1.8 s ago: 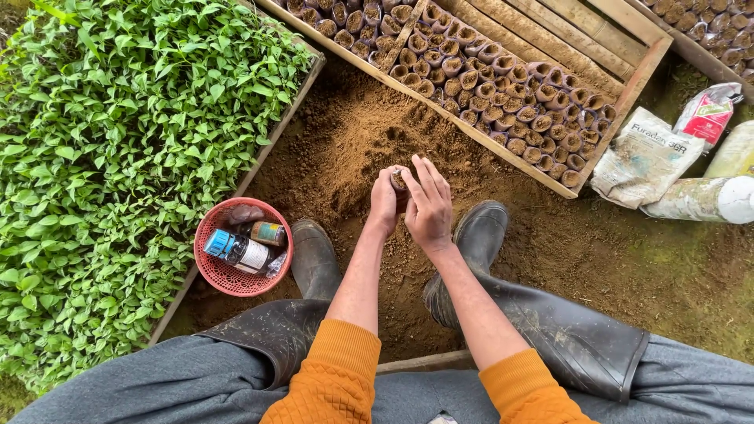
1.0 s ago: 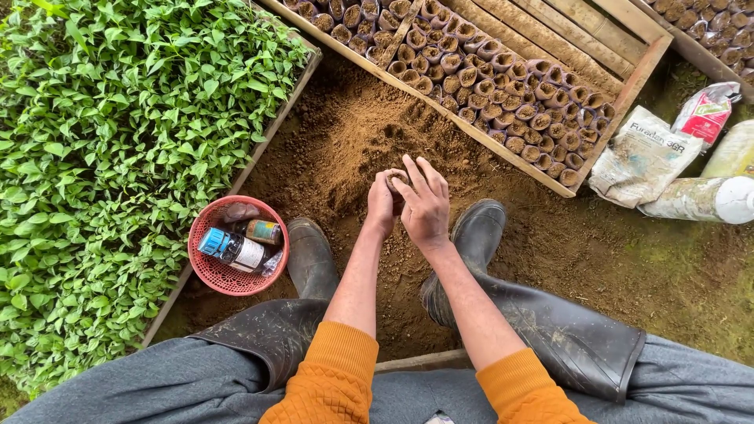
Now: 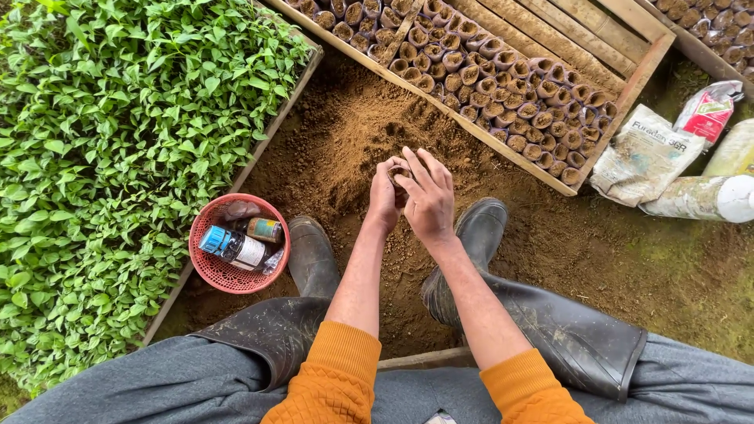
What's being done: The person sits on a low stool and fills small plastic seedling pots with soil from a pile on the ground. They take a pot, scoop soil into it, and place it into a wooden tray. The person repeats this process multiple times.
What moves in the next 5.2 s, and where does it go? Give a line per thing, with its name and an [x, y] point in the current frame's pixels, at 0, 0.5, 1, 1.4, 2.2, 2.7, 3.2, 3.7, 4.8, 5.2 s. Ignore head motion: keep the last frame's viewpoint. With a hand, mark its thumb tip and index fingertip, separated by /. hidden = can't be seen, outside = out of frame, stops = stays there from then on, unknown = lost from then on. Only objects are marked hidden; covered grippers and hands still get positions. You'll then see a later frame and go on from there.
small soil-filled plastic seedling pot: [399, 177] [403, 178] [402, 177] [403, 178] [400, 184] [400, 191] [425, 180] [615, 37] [534, 55] [535, 48]
left hand: [394, 158]/[409, 168] [398, 162]/[412, 173] [399, 159]/[415, 170] [401, 159]/[415, 170] [394, 168]/[407, 181] [381, 170]/[402, 187] [385, 172]/[425, 170] [425, 234]/[366, 213] [414, 209]/[364, 225] [409, 215]/[356, 227]
right hand: [414, 180]/[396, 179] [424, 175]/[404, 173] [421, 179]/[403, 175] [418, 181]/[401, 176] [425, 180]/[399, 177] [399, 204]/[391, 181] [418, 193]/[414, 185] [580, 69]/[576, 52] [529, 60]/[519, 53] [530, 52]/[522, 43]

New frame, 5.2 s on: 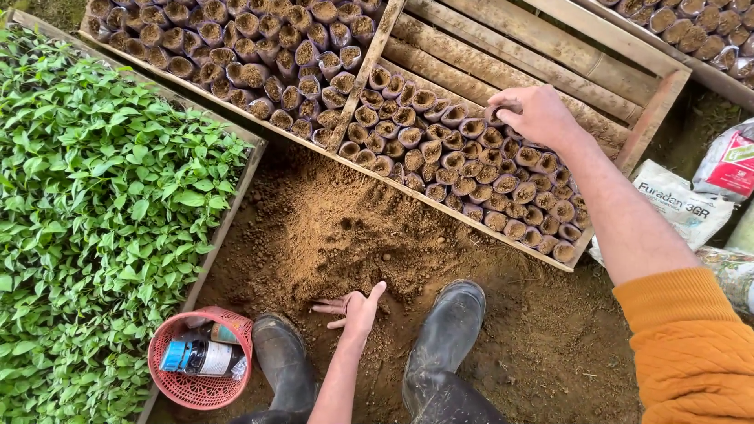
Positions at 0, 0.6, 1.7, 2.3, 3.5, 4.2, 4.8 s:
small translucent plastic seedling pot: hidden hidden hidden hidden hidden [206, 380] [330, 315]
left hand: [389, 284]/[334, 299] [382, 281]/[352, 295] [389, 293]/[364, 268] [342, 309]/[350, 310] [56, 410]/[87, 394] [193, 372]/[212, 359] [321, 316]/[302, 283]
right hand: [499, 119]/[488, 109] [495, 123]/[491, 119] [459, 334]/[442, 305] [354, 338]/[308, 321] [225, 385]/[230, 363] [206, 373]/[214, 372] [355, 322]/[348, 301]

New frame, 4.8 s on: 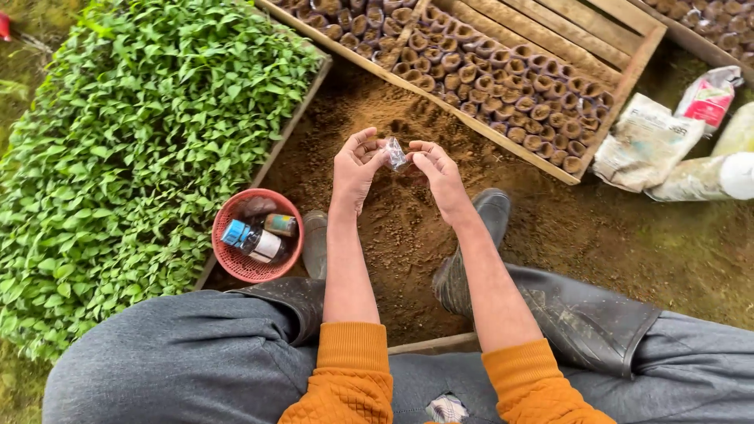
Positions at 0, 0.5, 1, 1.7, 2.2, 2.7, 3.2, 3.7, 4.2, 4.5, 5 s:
small translucent plastic seedling pot: [396, 154] [423, 161] [429, 138] [415, 142] [411, 145] [407, 149] [404, 153] [406, 153] [401, 153] [403, 164] [337, 160]
left hand: [389, 153]/[375, 128] [417, 162]/[400, 118] [413, 137]/[403, 129] [386, 129]/[388, 131] [401, 140]/[386, 128] [402, 145]/[385, 128] [400, 151]/[383, 125] [397, 150]/[387, 129] [393, 149]/[386, 129] [401, 158]/[382, 139] [366, 154]/[341, 134]
right hand: [417, 156]/[410, 144] [422, 153]/[419, 152] [444, 139]/[444, 134] [423, 148]/[428, 144] [416, 152]/[421, 149] [407, 159]/[414, 158] [402, 165]/[410, 162] [418, 148]/[413, 148] [400, 154]/[401, 144] [388, 179]/[394, 160] [371, 151]/[371, 125]

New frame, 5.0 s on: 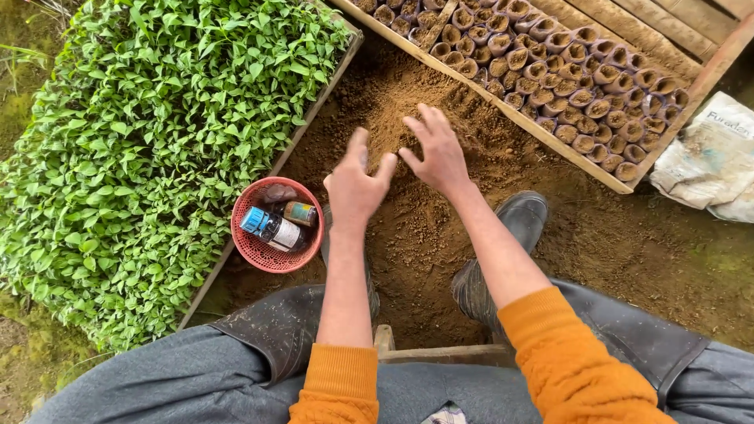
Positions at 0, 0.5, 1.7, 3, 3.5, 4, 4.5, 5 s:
small translucent plastic seedling pot: [363, 159] [420, 174] [407, 173] [417, 175] [405, 176] [419, 172] [415, 177] [424, 173]
left hand: [395, 155]/[368, 129] [462, 208]/[433, 197] [430, 200]/[422, 193] [435, 209]/[429, 201] [419, 204]/[418, 200] [445, 200]/[433, 198] [440, 205]/[428, 198] [441, 207]/[436, 197]
right hand: [400, 147]/[402, 118] [425, 148]/[420, 138] [419, 188]/[412, 154] [438, 176]/[438, 147] [443, 175]/[435, 162] [444, 187]/[454, 154] [454, 172]/[456, 151] [433, 166]/[432, 167]

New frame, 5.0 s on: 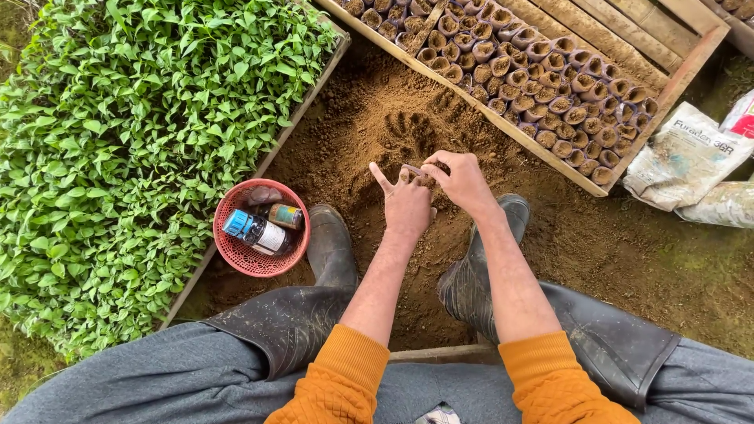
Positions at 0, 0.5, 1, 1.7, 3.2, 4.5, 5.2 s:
left hand: [430, 208]/[425, 198] [431, 213]/[421, 201] [430, 214]/[421, 204] [425, 205]/[420, 190] [414, 198]/[414, 195] [422, 193]/[422, 188] [423, 194]/[420, 191]
right hand: [423, 167]/[422, 168] [446, 165]/[452, 176] [453, 159]/[450, 166] [413, 171]/[403, 168] [435, 170]/[433, 159] [441, 169]/[417, 163] [445, 174]/[403, 153]

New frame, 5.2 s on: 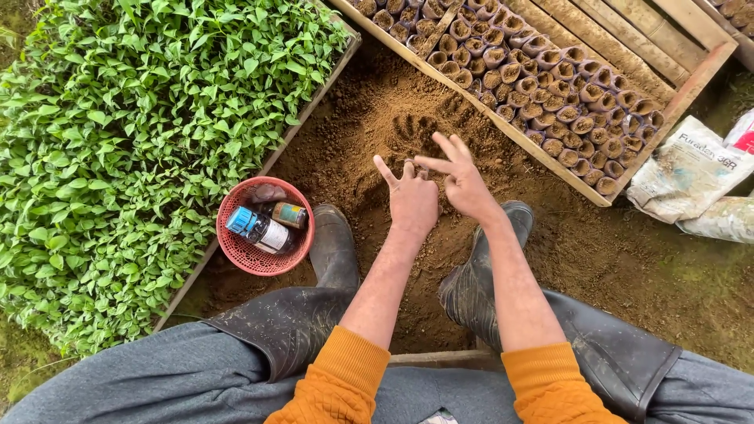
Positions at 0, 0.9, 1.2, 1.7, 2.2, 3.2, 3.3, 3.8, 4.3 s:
small translucent plastic seedling pot: [416, 168] [410, 170] [418, 173] [427, 166] [432, 172] [419, 187] [410, 185] [386, 180] [421, 176]
left hand: [430, 200]/[427, 196] [424, 206]/[422, 188] [425, 204]/[425, 189] [412, 165]/[415, 167] [412, 150]/[439, 165] [421, 168]/[425, 181] [407, 164]/[418, 176] [383, 162]/[395, 167] [417, 162]/[432, 170]
right hand: [453, 180]/[412, 158] [420, 174]/[418, 159] [434, 182]/[417, 171] [431, 174]/[431, 170] [433, 187]/[439, 184] [423, 164]/[422, 166] [430, 154]/[430, 145] [425, 174]/[421, 159] [424, 174]/[424, 160]

